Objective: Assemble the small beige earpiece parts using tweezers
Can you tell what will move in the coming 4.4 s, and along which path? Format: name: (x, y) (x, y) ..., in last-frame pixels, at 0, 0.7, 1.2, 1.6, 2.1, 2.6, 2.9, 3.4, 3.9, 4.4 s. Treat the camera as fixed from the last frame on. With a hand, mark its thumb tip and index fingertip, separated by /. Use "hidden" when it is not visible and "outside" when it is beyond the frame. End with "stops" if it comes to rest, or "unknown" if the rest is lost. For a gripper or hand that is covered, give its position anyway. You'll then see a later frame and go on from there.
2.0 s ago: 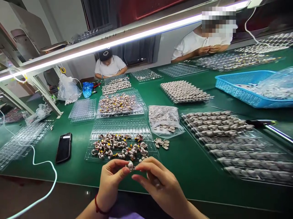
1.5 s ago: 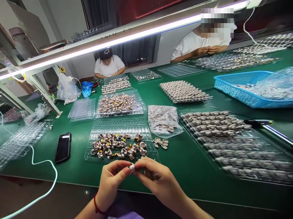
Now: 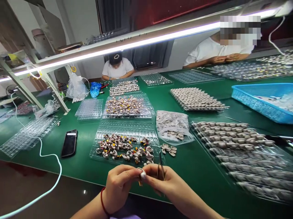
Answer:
beige curved earpiece with yellow battery: (143, 175) (138, 173) (137, 176) (138, 179) (135, 175) (135, 177) stops
white-tipped metal tweezers: (162, 168) (152, 171) (151, 177) (149, 173) (148, 169) (162, 178) (177, 192) (167, 187) (143, 176) (145, 176)
left hand: (136, 177)/(144, 173) (134, 178)/(138, 177) (133, 177)/(140, 179) (141, 184)/(141, 180) (133, 176)/(139, 175) (131, 177)/(138, 177) stops
right hand: (138, 179)/(140, 181) (138, 175)/(142, 182) (142, 177)/(144, 185) (143, 179)/(144, 183) (146, 177)/(138, 167) (156, 176)/(149, 171) (171, 192)/(164, 186) (163, 190)/(159, 190) (148, 178)/(136, 170) (154, 181)/(140, 174)

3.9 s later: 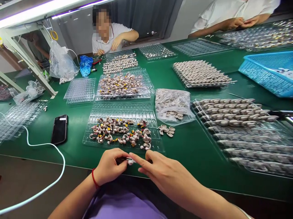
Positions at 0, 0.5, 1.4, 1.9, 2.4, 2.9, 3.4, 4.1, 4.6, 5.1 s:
white-tipped metal tweezers: (138, 161) (140, 161) (142, 161) (144, 163) (147, 163) (146, 162) (144, 164) (145, 162) (144, 162) (141, 162)
right hand: (144, 163)/(130, 155) (150, 165)/(134, 158) (144, 170)/(134, 160) (142, 168)/(135, 161) (145, 169)/(135, 161) (144, 170)/(133, 158) (141, 168)/(134, 161) (141, 167)/(134, 160) (142, 167)/(134, 160) (144, 165)/(133, 157)

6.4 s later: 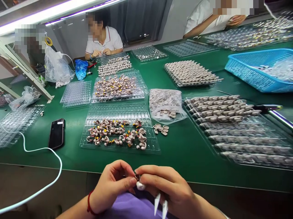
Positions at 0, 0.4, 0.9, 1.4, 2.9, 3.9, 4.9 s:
beige curved earpiece with yellow battery: (140, 184) (140, 186) (140, 185) (140, 183) (128, 169) (127, 164) (133, 172)
white-tipped metal tweezers: (162, 200) (164, 201) (162, 198) (161, 189) (142, 171) (161, 130) (158, 174)
left hand: (138, 181)/(133, 177) (138, 181)/(132, 173) (142, 187)/(137, 173) (140, 183)/(136, 173) (129, 171)/(126, 169) (129, 166)/(124, 162) (135, 174)/(131, 169)
right hand: (146, 180)/(139, 187) (145, 183)/(140, 186) (145, 182)/(137, 182) (144, 180)/(137, 177) (147, 175)/(135, 165) (158, 131)/(152, 130) (138, 171)/(135, 171)

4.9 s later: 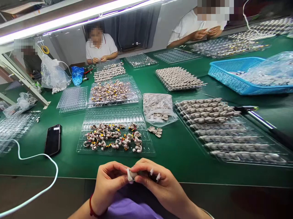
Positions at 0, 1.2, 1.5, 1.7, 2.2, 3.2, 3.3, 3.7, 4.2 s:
beige curved earpiece with yellow battery: (130, 176) (133, 170) (133, 170) (135, 170) (135, 173) (134, 170) (133, 173) (130, 175) (132, 180)
white-tipped metal tweezers: (154, 176) (154, 174) (154, 175) (152, 174) (154, 177) (154, 169) (158, 175) (160, 182) (160, 186)
right hand: (134, 175)/(132, 175) (136, 171)/(132, 171) (135, 173)/(132, 173) (134, 174)/(132, 174) (135, 176)/(133, 176) (132, 174)/(131, 172) (133, 174)/(131, 171) (137, 176)/(134, 173) (140, 178)/(134, 170)

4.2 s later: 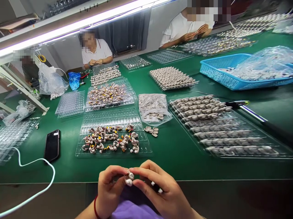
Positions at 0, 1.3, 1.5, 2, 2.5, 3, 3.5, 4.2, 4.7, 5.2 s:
beige curved earpiece with yellow battery: (129, 181) (132, 197) (132, 197) (126, 178) (134, 182) (135, 189) (137, 194) (131, 185) (130, 184) (128, 180)
white-tipped metal tweezers: (154, 186) (155, 210) (155, 210) (156, 186) (148, 191) (152, 200) (156, 207) (165, 210) (169, 207) (154, 179)
small beige earpiece cover: (131, 176) (135, 187) (135, 187) (128, 172) (132, 177) (133, 181) (135, 186) (139, 186) (140, 185) (142, 165)
left hand: (128, 178)/(127, 174) (128, 191)/(135, 185) (127, 191)/(134, 185) (127, 178)/(128, 174) (132, 184)/(134, 181) (135, 189)/(137, 190) (139, 196)/(138, 193) (132, 187)/(127, 183) (132, 185)/(126, 181) (128, 178)/(124, 178)
right hand: (136, 179)/(129, 171) (136, 190)/(127, 179) (136, 191)/(128, 180) (135, 178)/(130, 171) (137, 182)/(134, 182) (138, 187)/(134, 189) (139, 191)/(137, 195) (139, 192)/(138, 191) (144, 191)/(140, 186) (147, 167)/(141, 168)

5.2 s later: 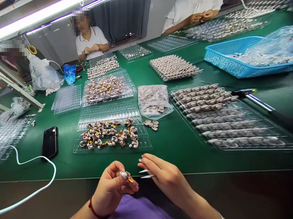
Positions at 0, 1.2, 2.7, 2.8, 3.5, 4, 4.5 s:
beige curved earpiece with yellow battery: (125, 176) (138, 183) (141, 185) (140, 185) (143, 181) (144, 185) (143, 185)
white-tipped metal tweezers: (152, 175) (173, 208) (165, 193) (164, 192) (166, 192) (163, 187) (161, 184)
left hand: (126, 175)/(122, 174) (139, 184)/(136, 178) (143, 185)/(143, 180) (143, 184)/(140, 179) (145, 193)/(145, 185) (145, 193)/(143, 185) (140, 186)/(144, 184)
right hand: (145, 163)/(140, 163) (150, 189)/(145, 187) (147, 188)/(144, 188) (146, 188)/(142, 186) (145, 186)/(142, 185) (142, 185)/(141, 186) (140, 182)/(141, 181)

